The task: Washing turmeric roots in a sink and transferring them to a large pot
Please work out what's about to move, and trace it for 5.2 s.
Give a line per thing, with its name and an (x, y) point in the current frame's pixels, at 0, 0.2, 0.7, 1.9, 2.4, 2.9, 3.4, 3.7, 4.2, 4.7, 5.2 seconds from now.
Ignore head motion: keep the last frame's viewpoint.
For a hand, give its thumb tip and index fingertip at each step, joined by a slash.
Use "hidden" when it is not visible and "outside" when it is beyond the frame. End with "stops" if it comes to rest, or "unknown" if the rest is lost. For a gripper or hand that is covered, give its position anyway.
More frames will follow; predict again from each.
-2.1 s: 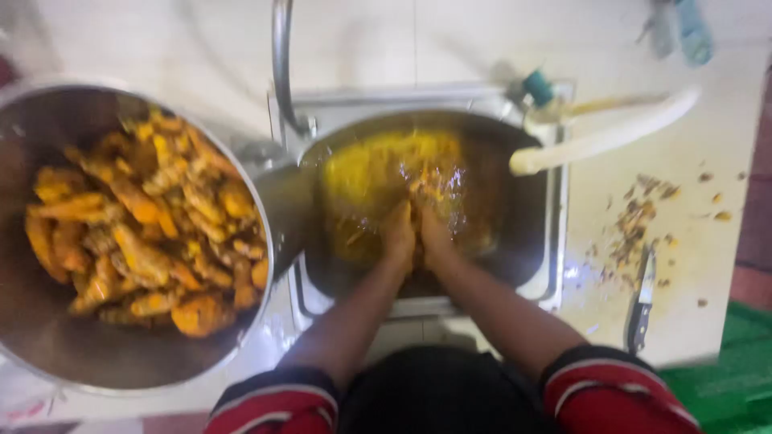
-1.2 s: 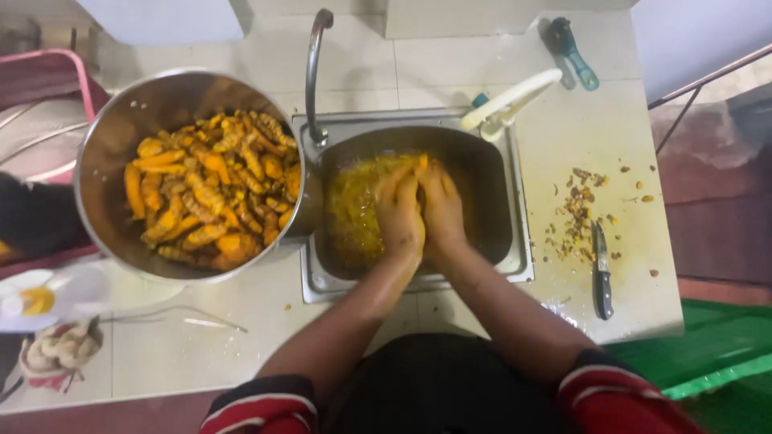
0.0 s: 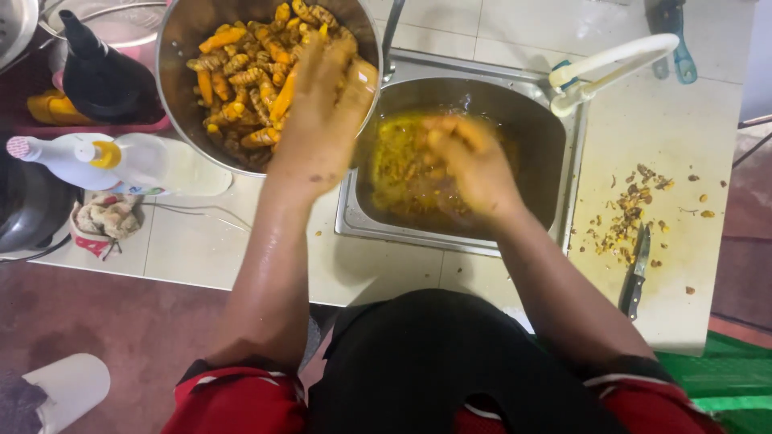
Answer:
handful of turmeric roots: hidden hidden hidden hidden hidden hidden (444, 173) (465, 145) (470, 91) hidden hidden
left hand: (366, 64)/(349, 38) (405, 81)/(398, 59) (523, 209)/(522, 189) (433, 160)/(429, 163) (437, 150)/(439, 133) (425, 154)/(417, 147) (438, 169)/(439, 178) (453, 151)/(455, 147) (460, 108)/(461, 86) (182, 60)/(189, 53) (537, 242)/(535, 178)
right hand: (431, 133)/(421, 125) (419, 155)/(415, 152) (487, 175)/(465, 169) (434, 175)/(434, 162) (437, 148)/(449, 145) (480, 163)/(482, 161) (446, 166)/(439, 177) (470, 142)/(462, 144) (467, 104)/(448, 111) (339, 44)/(342, 26) (518, 159)/(508, 155)

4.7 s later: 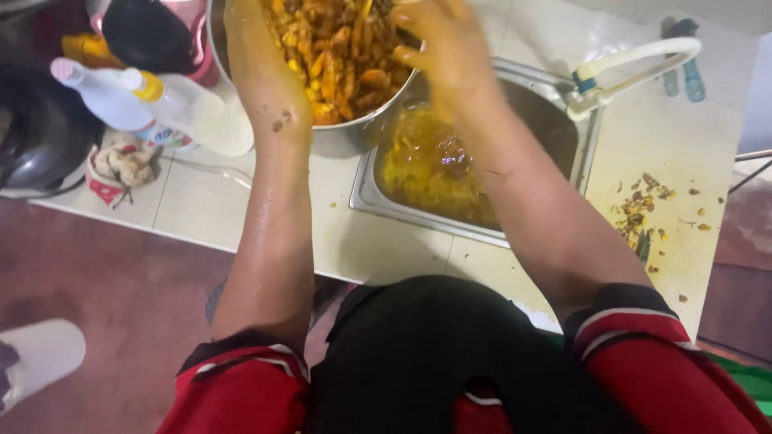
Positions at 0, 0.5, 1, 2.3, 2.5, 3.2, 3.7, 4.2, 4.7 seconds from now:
left hand: outside (553, 227)/(556, 168) (464, 193)/(465, 185) (423, 201)/(411, 191) (418, 198)/(412, 191) (433, 146)/(432, 124) (430, 177)/(431, 155) (434, 181)/(432, 185) (430, 187)/(423, 188)
right hand: outside (538, 152)/(527, 148) (586, 152)/(589, 145) unknown

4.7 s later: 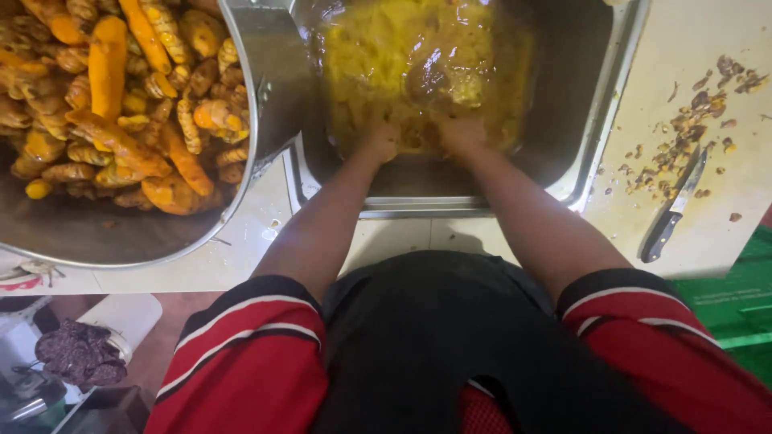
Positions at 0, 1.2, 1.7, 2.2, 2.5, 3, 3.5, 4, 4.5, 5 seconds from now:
handful of turmeric roots: (413, 130) (434, 121) hidden hidden hidden hidden hidden hidden hidden hidden
left hand: (403, 107)/(396, 105) (418, 83)/(446, 78) unknown
right hand: (422, 114)/(435, 111) (494, 184)/(497, 171) (490, 185)/(496, 175) (471, 128)/(469, 113) (417, 86)/(423, 79) (428, 95)/(420, 83) (396, 87)/(392, 60) (418, 91)/(414, 80) (423, 113)/(417, 109) (466, 130)/(462, 122)

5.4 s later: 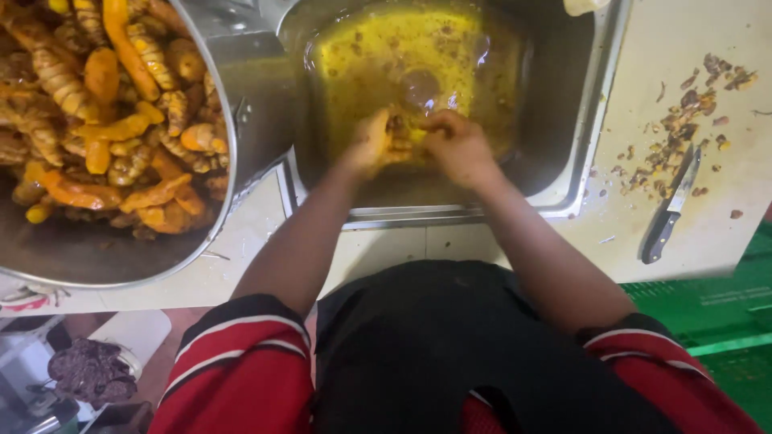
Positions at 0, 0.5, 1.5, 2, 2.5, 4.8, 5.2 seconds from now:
handful of small turmeric pieces: (399, 135) (370, 131) (397, 116) (433, 126) (447, 135) hidden hidden
left hand: (394, 103)/(404, 115) (364, 104)/(377, 111) (384, 83)/(411, 84) (416, 90)/(441, 83) (428, 102)/(455, 94) (379, 169)/(397, 147) (381, 152)/(378, 135)
right hand: (424, 141)/(419, 127) (412, 92)/(417, 73) (494, 85)/(480, 102) (472, 159)/(464, 100) (434, 196)/(428, 175) (396, 112)/(395, 88) (401, 128)/(405, 111)

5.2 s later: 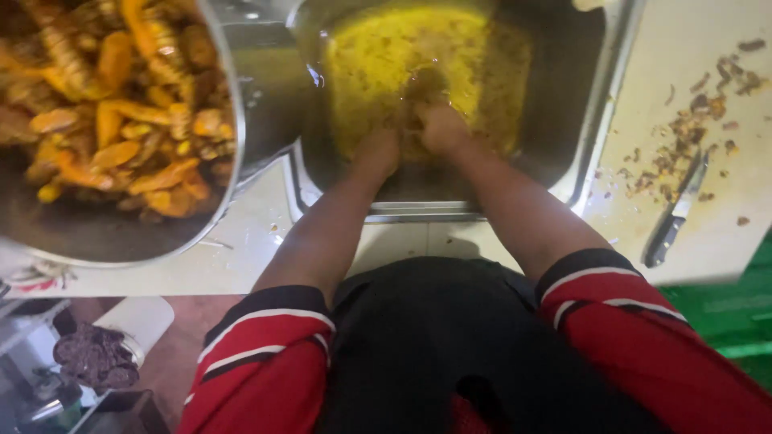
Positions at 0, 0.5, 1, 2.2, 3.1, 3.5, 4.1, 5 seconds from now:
left hand: (394, 152)/(392, 135) (396, 159)/(389, 148) (401, 117)/(402, 116) (418, 116)/(409, 104) (403, 118)/(401, 123) (391, 118)/(392, 126) (402, 84)/(412, 91) (384, 136)/(378, 139)
right hand: (415, 128)/(419, 112) (429, 118)/(430, 114) (439, 121)/(440, 117) (496, 43)/(498, 40) (450, 85)/(443, 68) (454, 86)/(460, 66) (463, 85)/(461, 73) (456, 156)/(457, 153)

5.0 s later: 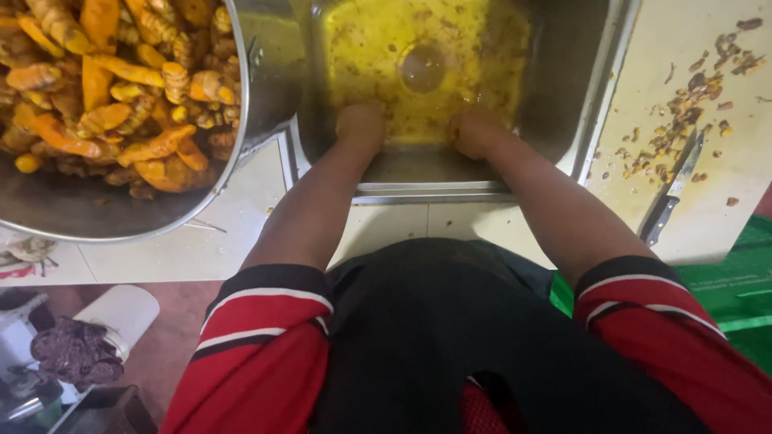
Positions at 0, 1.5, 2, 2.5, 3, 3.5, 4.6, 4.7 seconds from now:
handful of small turmeric pieces: hidden hidden (393, 134) (406, 116) (389, 119) (366, 117) (377, 109) (365, 124)
left hand: (377, 121)/(370, 124) (376, 129)/(377, 135) (395, 107)/(407, 121) (405, 81)/(419, 97) (391, 88)/(391, 107) (363, 85)/(366, 101) (370, 76)/(377, 96) (359, 81)/(365, 105)
right hand: (449, 141)/(451, 138) (469, 66)/(469, 58) (470, 63)/(479, 71) (412, 109)/(412, 94) (491, 25)/(490, 14) (513, 13)/outside (425, 62)/(423, 50) (409, 79)/(411, 60)

